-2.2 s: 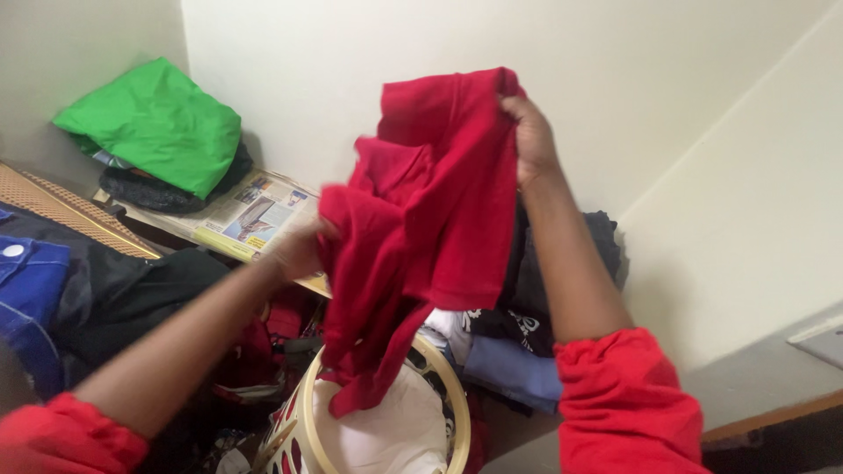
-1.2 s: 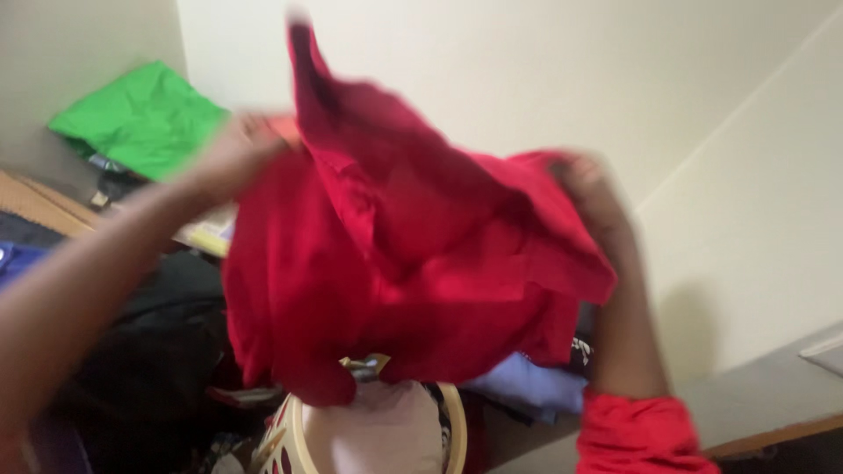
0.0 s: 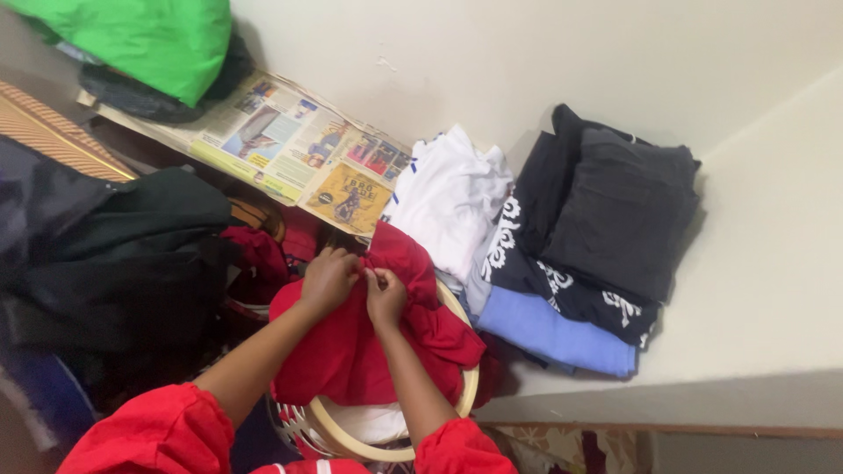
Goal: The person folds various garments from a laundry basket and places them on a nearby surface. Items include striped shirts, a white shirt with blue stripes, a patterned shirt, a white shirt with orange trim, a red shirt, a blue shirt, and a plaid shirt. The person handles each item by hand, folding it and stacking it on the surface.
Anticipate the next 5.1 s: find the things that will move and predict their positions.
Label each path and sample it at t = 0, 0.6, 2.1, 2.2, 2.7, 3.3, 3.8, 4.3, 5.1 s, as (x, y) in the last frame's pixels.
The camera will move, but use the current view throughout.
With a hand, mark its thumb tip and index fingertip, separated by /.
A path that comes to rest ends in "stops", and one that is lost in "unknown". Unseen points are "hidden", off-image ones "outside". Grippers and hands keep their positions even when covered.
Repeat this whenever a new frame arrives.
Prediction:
left hand: (357, 274)/(354, 269) (361, 272)/(356, 271) (367, 280)/(352, 280) (366, 281)/(353, 281) (362, 276)/(356, 278) (361, 267)/(359, 272) (360, 269)/(359, 274) (360, 282)/(366, 273) (355, 288)/(358, 286)

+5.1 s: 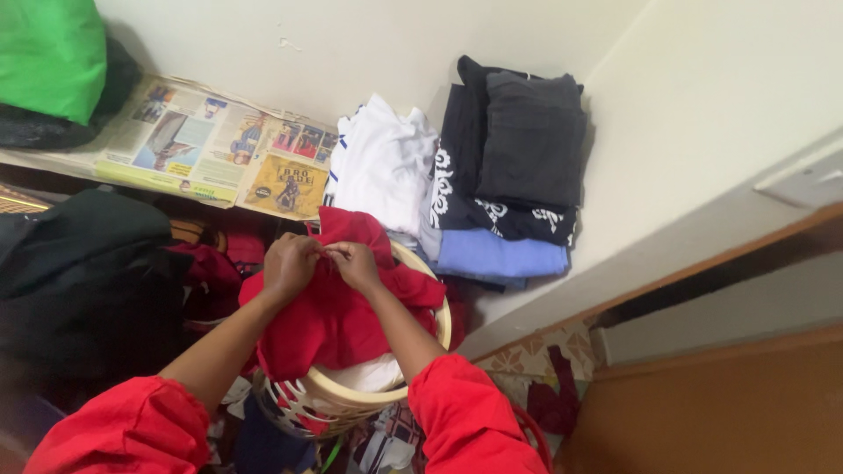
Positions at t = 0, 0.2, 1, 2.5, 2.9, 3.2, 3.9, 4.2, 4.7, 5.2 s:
red polo shirt: (336, 305) (334, 306) (333, 304) (324, 302) (315, 298) (320, 297) (326, 305) (325, 305) (321, 300) (329, 302)
left hand: (316, 252)/(319, 250) (314, 257)/(318, 253) (313, 296)/(318, 277) (304, 236)/(293, 232) (302, 218)/(292, 223) (310, 216)/(301, 216) (309, 219)/(299, 224) (304, 220)/(301, 206) (307, 218)/(318, 230) (264, 263)/(287, 282)
right hand: (332, 252)/(326, 249) (330, 252)/(324, 252) (315, 249)/(325, 245) (337, 241)/(338, 244) (319, 220)/(321, 223) (318, 217)/(322, 219) (315, 235)/(319, 235) (316, 233)/(317, 228) (319, 241)/(314, 232) (359, 237)/(372, 231)

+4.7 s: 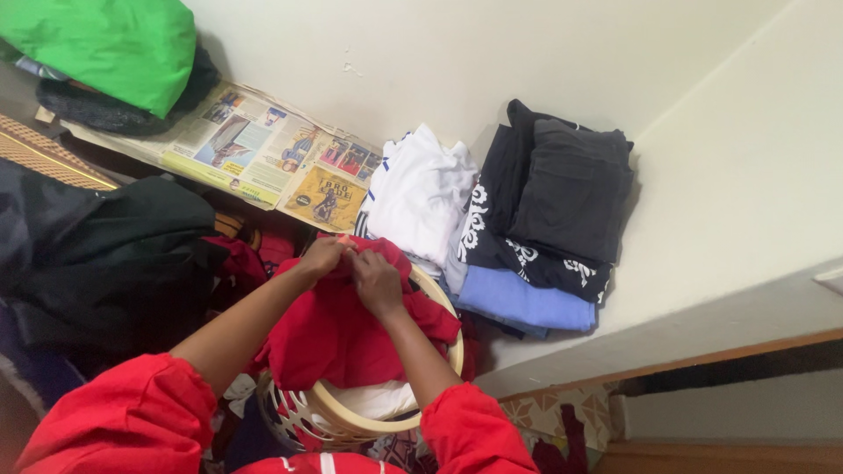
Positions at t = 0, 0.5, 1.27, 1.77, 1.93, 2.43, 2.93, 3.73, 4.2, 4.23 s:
red polo shirt: (345, 323) (351, 324) (352, 319) (394, 95) (388, 115) (371, 215) (377, 184) (318, 61) (323, 19) (324, 38)
left hand: (344, 239)/(353, 251) (296, 275)/(314, 298) (291, 244)/(281, 234) outside outside (339, 12)/(350, 23) (356, 93)/(347, 103) outside unknown
right hand: (353, 264)/(350, 255) (390, 263)/(404, 259) (426, 276)/(425, 283) outside outside (448, 34)/(422, 43) (411, 21)/(393, 20) outside outside outside

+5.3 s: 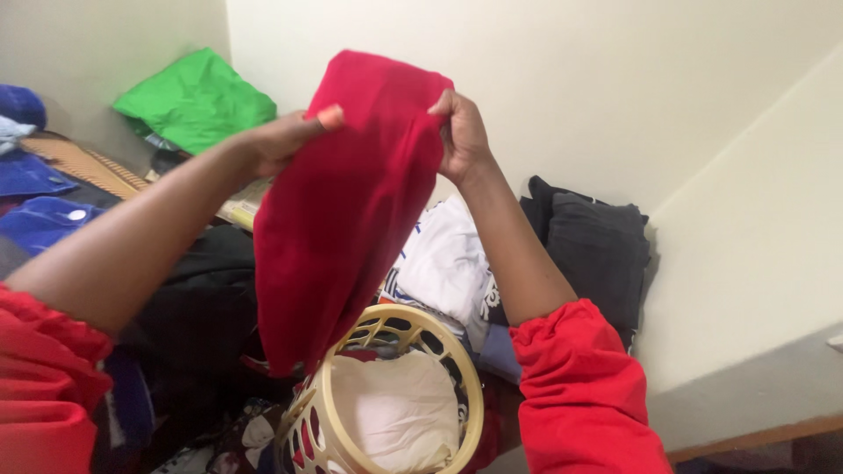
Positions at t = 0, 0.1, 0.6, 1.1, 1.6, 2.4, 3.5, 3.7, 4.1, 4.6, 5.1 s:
red polo shirt: (345, 204) (346, 206) (336, 232) (337, 256) (314, 282) (329, 262) (341, 286) (350, 298) (352, 300) (454, 221) (458, 234)
left hand: (345, 106)/(358, 122) (348, 116)/(350, 117) (332, 165)/(337, 172) (352, 157)/(328, 156) (348, 136)/(334, 143) (348, 256)/(367, 251) (336, 258)/(365, 265) (343, 272)/(372, 282) (304, 279)/(336, 282) (394, 202)/(414, 226) (444, 285)/(440, 264)
right hand: (438, 103)/(431, 93) (436, 108)/(427, 101) (396, 170)/(379, 169) (396, 196)/(419, 183) (371, 221)/(355, 227) (394, 315)/(377, 310) (437, 247)/(400, 265) (456, 261)/(401, 264) (407, 273)/(394, 268) (494, 224)/(486, 225) (464, 270)/(498, 261)

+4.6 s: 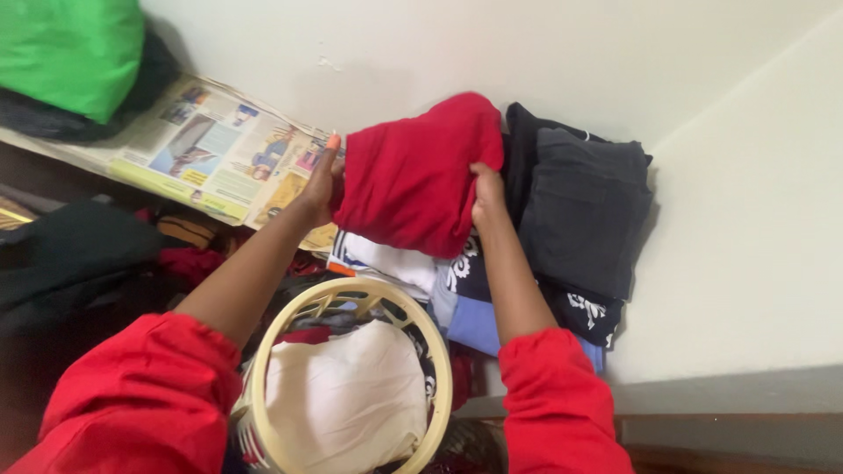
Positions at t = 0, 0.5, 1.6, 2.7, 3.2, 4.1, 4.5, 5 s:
red polo shirt: (415, 178) (428, 184) (429, 172) (391, 259) stops
off-white garment: (349, 399) (349, 399) (349, 399) (344, 375) (303, 339) (294, 391) outside outside
royal blue long-sleeved shirt: hidden hidden hidden hidden (357, 396) (387, 344) (236, 348) (232, 333)
left hand: (332, 148)/(365, 173) (409, 247)/(402, 220) (423, 308)/(439, 261) (318, 345)/(315, 318) (344, 364)/(331, 359) (317, 322)/(326, 318) (233, 266)/(307, 270) (250, 240)/(269, 247)
right hand: (468, 165)/(458, 163) (433, 219)/(473, 205) (385, 195)/(412, 169) (358, 345)/(377, 327) (359, 362)/(364, 354) (406, 288)/(415, 278) (278, 434)/(247, 424) (324, 253)/(278, 242)

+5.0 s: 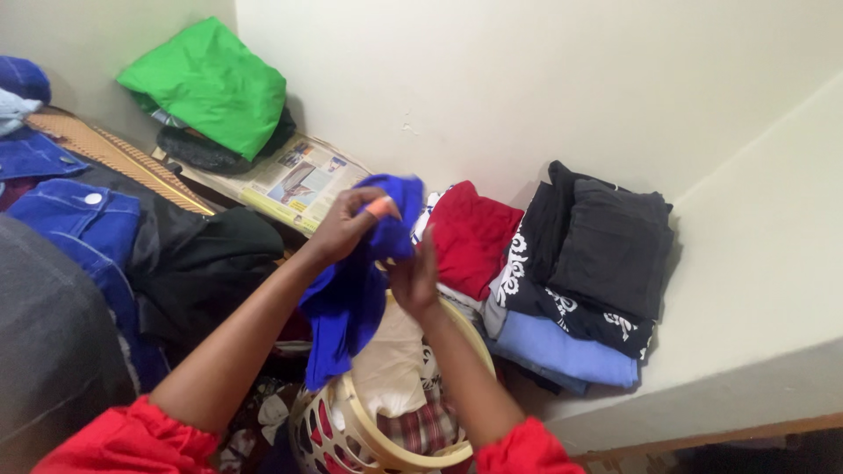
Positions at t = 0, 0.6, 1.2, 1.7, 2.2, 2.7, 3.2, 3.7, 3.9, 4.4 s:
royal blue long-sleeved shirt: (353, 276) (357, 255) (341, 232) (344, 236) (334, 173) (384, 171) (374, 180) (345, 133) (323, 98) (352, 119)
left hand: (384, 206)/(390, 216) (312, 148)/(360, 174) (287, 130)/(348, 146) (303, 130)/(339, 152) outside/(352, 11) (314, 96)/(286, 96) (330, 143)/(375, 177) outside outside outside
right hand: (417, 232)/(386, 225) (368, 216)/(361, 188) (362, 184)/(356, 173) (345, 194)/(351, 171) (373, 143)/(362, 130) (417, 69)/(403, 67) (393, 67)/(367, 86) (389, 142)/(379, 126) (412, 82)/(395, 69) (429, 60)/(423, 72)

